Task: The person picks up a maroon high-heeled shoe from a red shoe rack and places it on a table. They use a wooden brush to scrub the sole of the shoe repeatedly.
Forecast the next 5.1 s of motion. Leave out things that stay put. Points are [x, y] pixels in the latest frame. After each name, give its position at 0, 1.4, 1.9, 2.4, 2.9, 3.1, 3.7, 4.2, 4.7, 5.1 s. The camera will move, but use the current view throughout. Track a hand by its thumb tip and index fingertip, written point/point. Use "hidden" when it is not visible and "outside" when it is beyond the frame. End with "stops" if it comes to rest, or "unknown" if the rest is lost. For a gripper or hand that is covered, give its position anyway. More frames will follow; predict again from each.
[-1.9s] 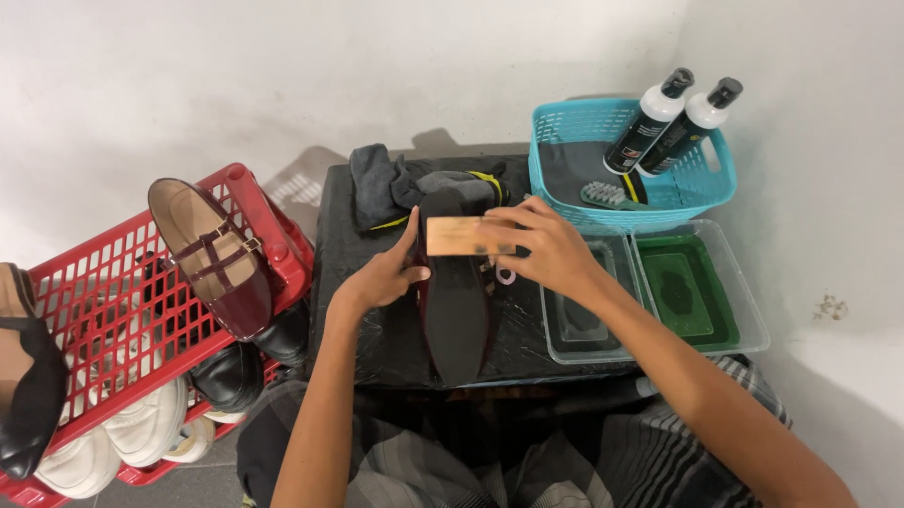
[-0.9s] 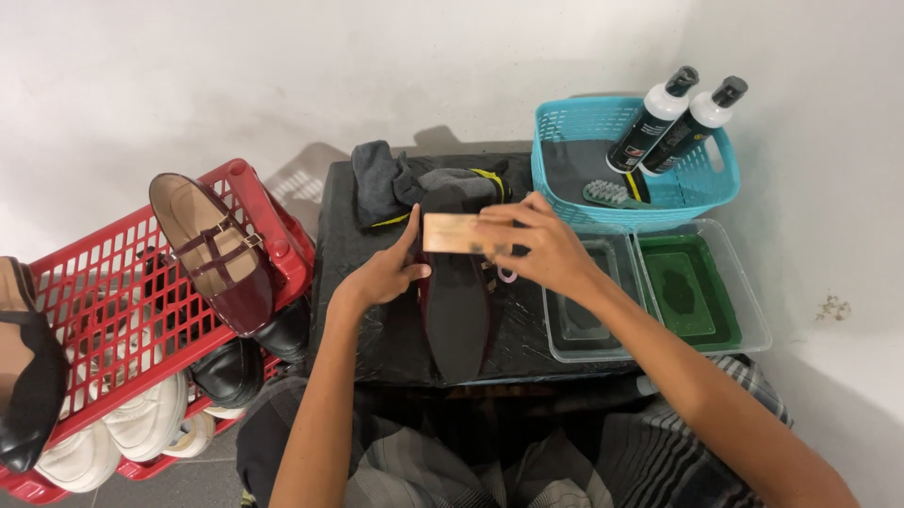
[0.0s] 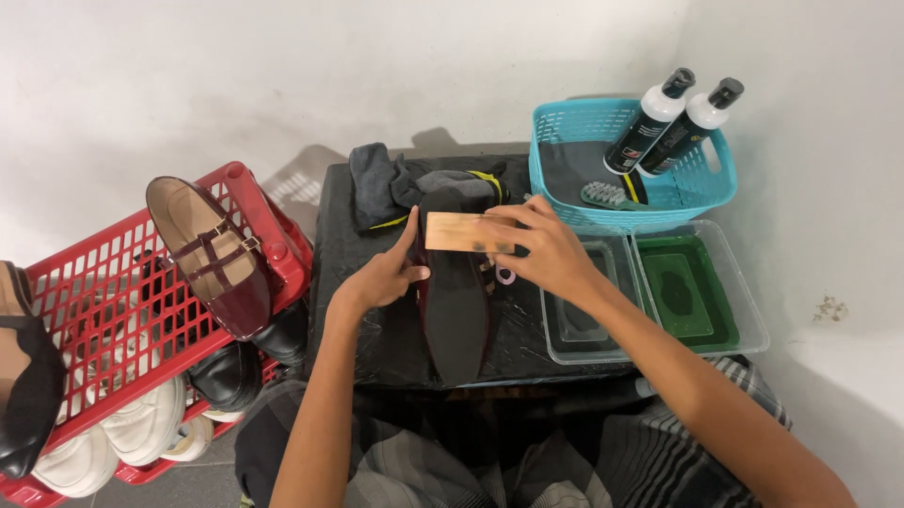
right hand: [492, 250]/[483, 225] [499, 267]/[480, 243] [501, 261]/[483, 235] [502, 261]/[483, 237] [501, 258]/[483, 231] [495, 267]/[482, 241] [484, 258]/[485, 240] [485, 248]/[493, 232] [504, 248]/[497, 233] [507, 247]/[497, 232]

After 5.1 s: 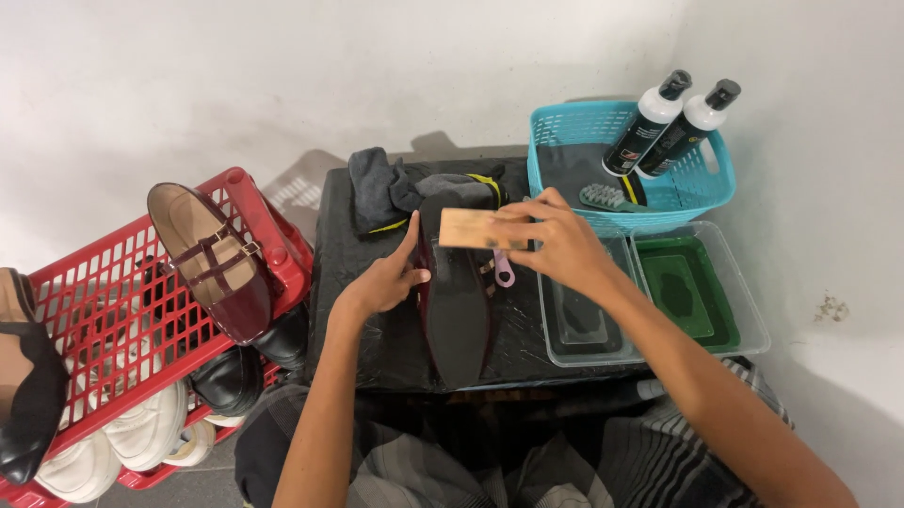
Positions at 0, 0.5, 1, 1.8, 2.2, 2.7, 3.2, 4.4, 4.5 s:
wooden shoe brush: [484, 230] [490, 228] [491, 234] [485, 246] [486, 243] [483, 251] [488, 234] stops
right hand: [505, 251]/[495, 236] [509, 249]/[501, 234] [511, 254]/[502, 232] [509, 269]/[490, 243] [507, 263]/[489, 236] [508, 268]/[489, 245] [510, 253]/[494, 242] stops

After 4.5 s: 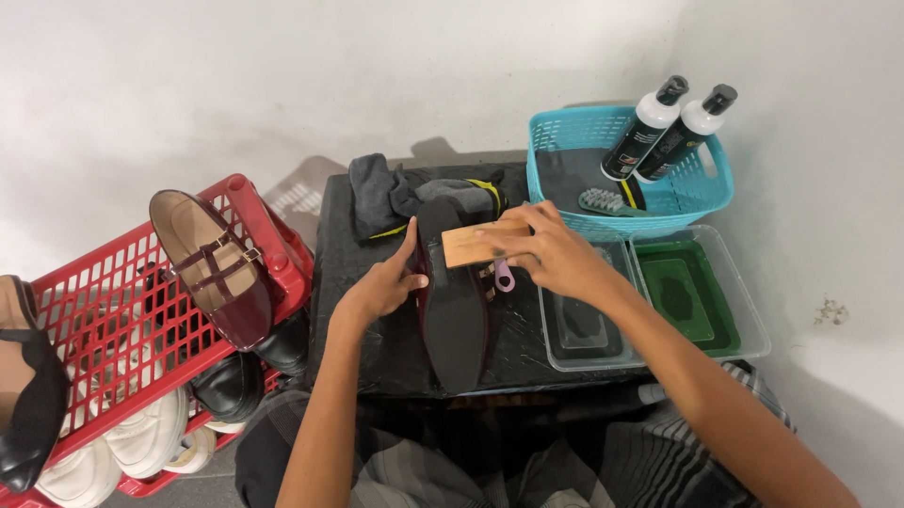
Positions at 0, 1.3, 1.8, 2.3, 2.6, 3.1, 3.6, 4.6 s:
wooden shoe brush: [487, 243] [489, 246] [484, 247] [485, 243] [481, 248] [471, 260] [474, 256] [481, 254]
right hand: [509, 258]/[482, 240] [510, 258]/[487, 244] [506, 259]/[475, 236] [504, 261]/[495, 257] [502, 266]/[475, 244] [494, 282]/[476, 256] [497, 278]/[477, 247] [503, 273]/[484, 251]

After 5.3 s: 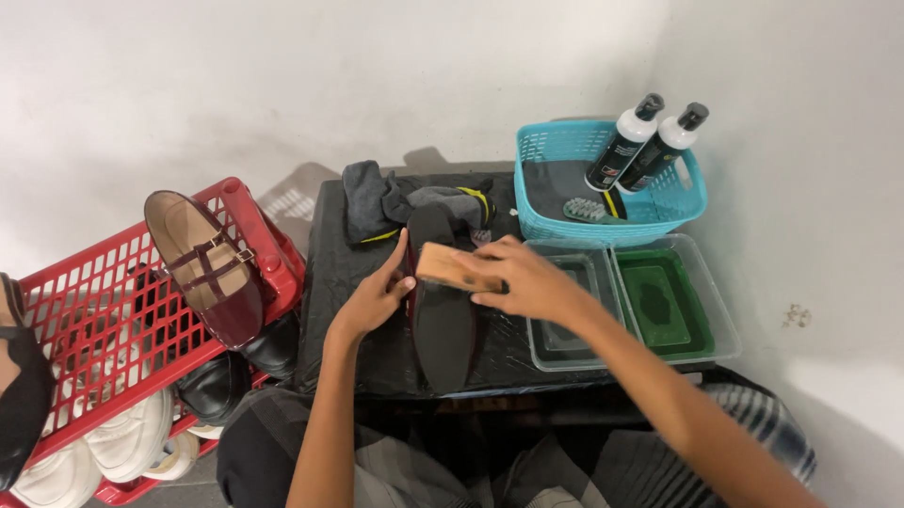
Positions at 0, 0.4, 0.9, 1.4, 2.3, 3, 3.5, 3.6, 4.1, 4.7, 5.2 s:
wooden shoe brush: [462, 270] [455, 266] [452, 265] [455, 266] [455, 265] [457, 260] [442, 270] [444, 267] stops
right hand: [476, 301]/[453, 258] [454, 286]/[442, 256] [455, 288]/[442, 260] [461, 289]/[446, 260] [468, 290]/[448, 260] [473, 284]/[448, 254] [437, 301]/[424, 263] [434, 287]/[430, 259] [415, 281]/[416, 266] [415, 274]/[422, 256] [413, 291]/[418, 266]

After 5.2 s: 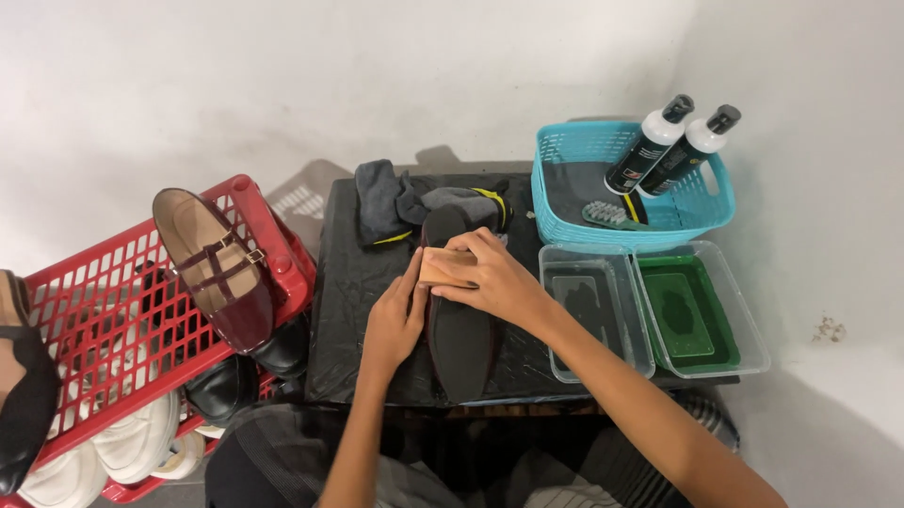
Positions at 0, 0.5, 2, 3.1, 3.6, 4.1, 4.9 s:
right hand: [429, 297]/[435, 271] [432, 302]/[439, 270] [442, 301]/[445, 268] [447, 302]/[442, 269] [448, 303]/[440, 272] [460, 291]/[455, 259] [456, 290]/[451, 255]

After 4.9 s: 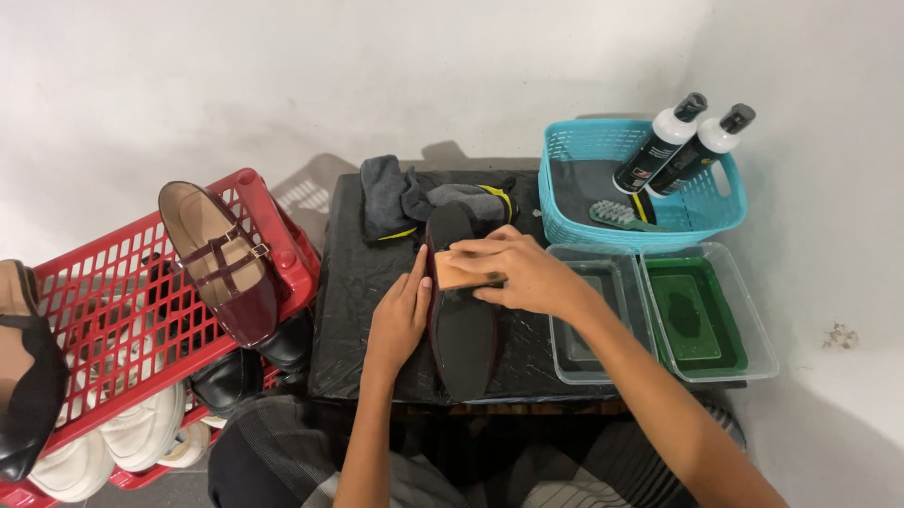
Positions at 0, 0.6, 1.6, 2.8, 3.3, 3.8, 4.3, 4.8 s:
wooden shoe brush: [473, 268] [470, 256] [482, 252] [480, 266] stops
right hand: [459, 289]/[454, 253] [472, 285]/[455, 263] [488, 284]/[467, 266] [496, 291]/[471, 267] [494, 287]/[471, 262] [501, 287]/[472, 263] [503, 281]/[479, 257] [494, 281]/[484, 253]

